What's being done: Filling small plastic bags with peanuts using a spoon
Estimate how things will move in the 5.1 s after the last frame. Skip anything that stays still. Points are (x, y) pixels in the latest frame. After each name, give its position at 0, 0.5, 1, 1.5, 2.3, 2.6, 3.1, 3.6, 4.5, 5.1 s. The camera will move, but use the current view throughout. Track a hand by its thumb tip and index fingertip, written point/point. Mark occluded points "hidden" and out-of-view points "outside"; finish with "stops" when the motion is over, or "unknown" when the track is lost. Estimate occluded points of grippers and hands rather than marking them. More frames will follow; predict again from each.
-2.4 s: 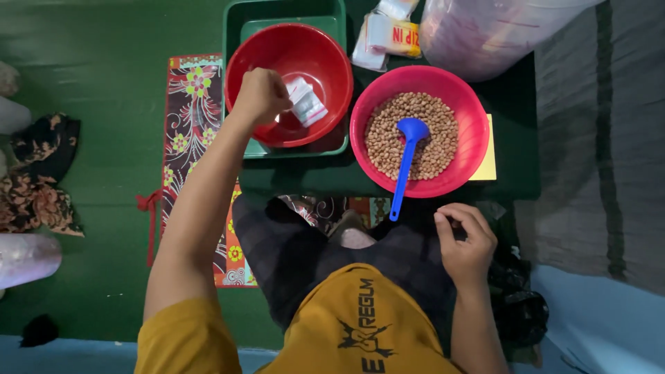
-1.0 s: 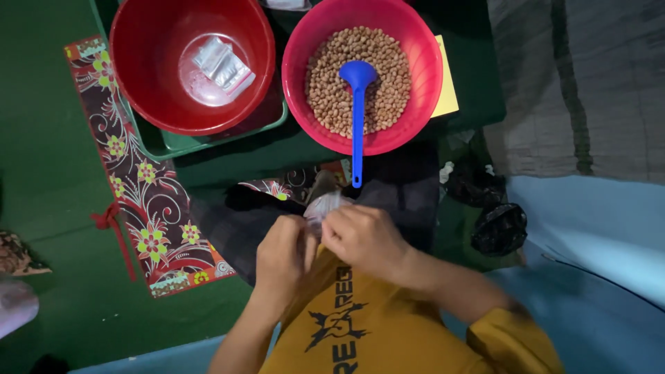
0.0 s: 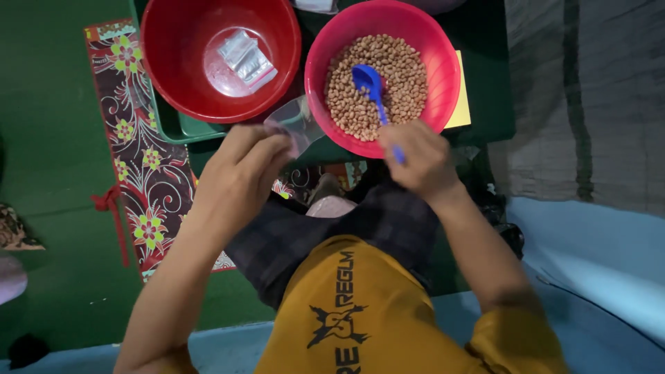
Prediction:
blue plastic spoon: (378, 104) (417, 99) (391, 103) (426, 90) (390, 82) (381, 107) (376, 115) stops
small clear zip bag: (296, 125) (319, 91) (307, 96) (328, 91) (336, 81) (344, 90) (351, 187) (333, 199) hidden hidden
left hand: (294, 151)/(293, 140) (313, 104)/(307, 101) (305, 104)/(297, 102) (318, 98)/(315, 98) (332, 88)/(325, 89) (331, 93)/(324, 87) (350, 193)/(358, 182) (331, 197)/(333, 196) (257, 127)/(256, 125) (250, 84)/(240, 87)
right hand: (380, 146)/(372, 134) (460, 114)/(454, 111) (436, 113)/(429, 110) (482, 122)/(476, 112) (401, 151)/(397, 138) (396, 154)/(373, 140) (352, 188)/(354, 181) (339, 196)/(339, 201) (426, 160)/(426, 154) (438, 181)/(437, 176)

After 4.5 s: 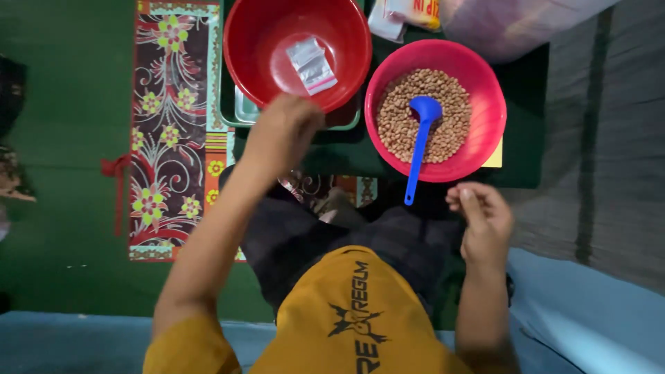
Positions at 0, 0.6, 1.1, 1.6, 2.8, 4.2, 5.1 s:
blue plastic spoon: (421, 140) (421, 140) (421, 140) (421, 140) (421, 140) (423, 140) (478, 143)
small clear zip bag: hidden hidden (296, 50) (379, 184) (336, 218) (341, 209) (402, 125)
left hand: (318, 125)/(319, 123) (310, 86)/(299, 86) (296, 53)/(297, 49) (365, 193)/(365, 188) (347, 236)/(346, 229) (344, 218)/(343, 217) (395, 131)/(394, 130)
right hand: (464, 189)/(464, 184) (469, 211)/(468, 207) (471, 208)/(469, 205) (414, 242)/(437, 215) (348, 233)/(348, 228) (409, 207)/(409, 181) (546, 180)/(536, 171)

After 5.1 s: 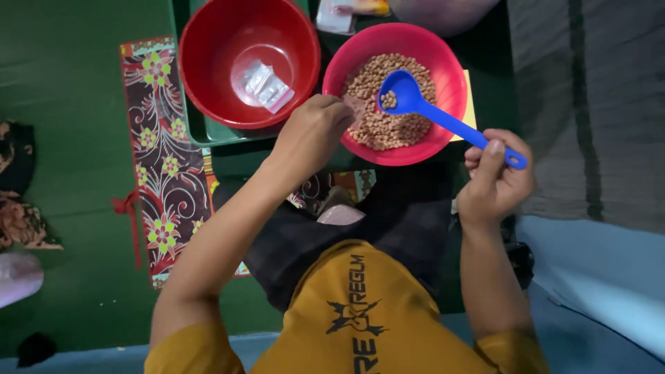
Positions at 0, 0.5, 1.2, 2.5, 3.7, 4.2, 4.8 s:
blue plastic spoon: (439, 116) (409, 113) (411, 111) (382, 125) stops
small clear zip bag: (355, 112) (363, 105) (362, 103) (379, 181) hidden hidden hidden
left hand: (349, 120)/(349, 119) (365, 118)/(351, 96) (367, 119)/(354, 97) (380, 185)/(381, 179) (446, 66)/(460, 34) (305, 202)/(299, 183) (282, 203)/(277, 190)
right hand: (498, 140)/(489, 133) (437, 153)/(430, 146) (437, 157)/(434, 148) (385, 178)/(386, 176) (468, 208)/(469, 204) (457, 157)/(484, 134) (435, 138)/(495, 114)

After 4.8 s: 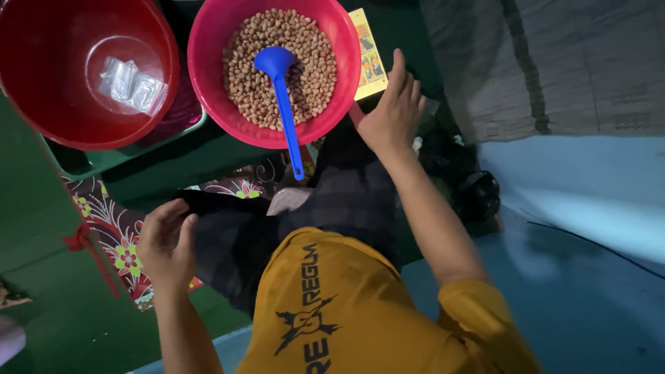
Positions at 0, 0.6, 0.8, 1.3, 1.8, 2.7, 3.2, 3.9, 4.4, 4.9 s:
small clear zip bag: hidden hidden hidden hidden hidden hidden hidden (128, 144) (307, 212) (302, 204)
left hand: (192, 216)/(180, 204) (195, 219)/(181, 204) (191, 219)/(177, 204) (103, 142)/(91, 132) (148, 97)/(135, 82) (123, 101)/(100, 119) unknown
right hand: (344, 97)/(398, 53) (339, 102)/(409, 57) (386, 79)/(415, 40) (420, 42)/(416, 23) (416, 37)/(410, 23) (411, 39)/(408, 28) (413, 36)/(407, 25) (421, 70)/(418, 71) (317, 206)/(314, 201) (305, 207)/(305, 204)

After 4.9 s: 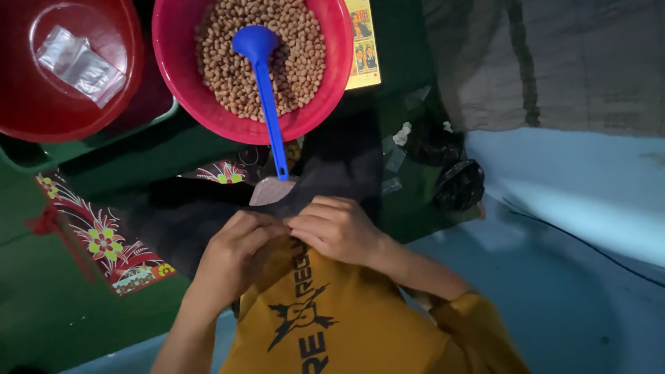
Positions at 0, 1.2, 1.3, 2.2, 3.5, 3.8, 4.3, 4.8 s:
blue plastic spoon: (265, 88) (265, 88) (265, 88) (265, 88) (262, 91) (265, 78) (299, 66) (240, 92)
small clear zip bag: (286, 223) (266, 212) (262, 209) (266, 205) (252, 217) (180, 211) (153, 99) (202, 72)
left hand: (279, 242)/(287, 230) (275, 229)/(277, 232) (269, 223)/(271, 229) (279, 232)/(283, 222) (257, 235)/(249, 233) (201, 230)/(202, 221) (170, 111)/(167, 102) (198, 76)/(197, 79)
right hand: (289, 227)/(289, 224) (278, 222)/(287, 229) (273, 220)/(275, 225) (288, 211)/(297, 219) (264, 158)/(250, 136) (283, 117)/(271, 101) (357, 101)/(345, 82) (269, 193)/(256, 164)

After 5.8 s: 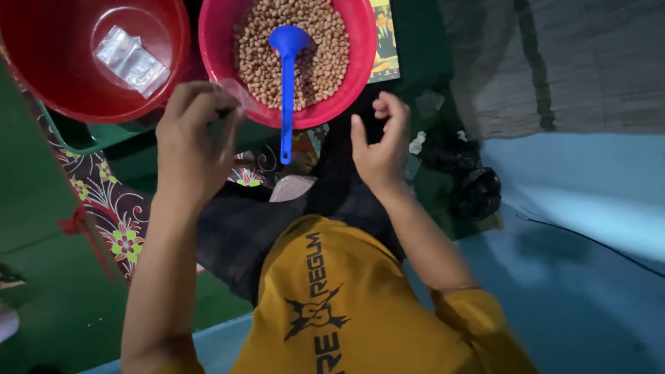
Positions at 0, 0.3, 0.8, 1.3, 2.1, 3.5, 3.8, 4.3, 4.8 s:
small clear zip bag: (237, 97) (296, 168) (357, 186) (386, 162) (376, 166) (331, 202) (334, 188) hidden hidden
left hand: (241, 106)/(237, 104) (302, 197)/(304, 189) (346, 215)/(355, 207) (369, 199)/(379, 186) (358, 193)/(367, 186) (317, 212)/(323, 207) (314, 222)/(310, 201) (283, 231)/(281, 218) (243, 202)/(245, 193)
right hand: (359, 117)/(382, 97) (333, 216)/(331, 179) (374, 186)/(381, 196) (399, 168)/(409, 173) (385, 171)/(395, 174) (332, 207)/(337, 209) (348, 177)/(346, 173) outside unknown

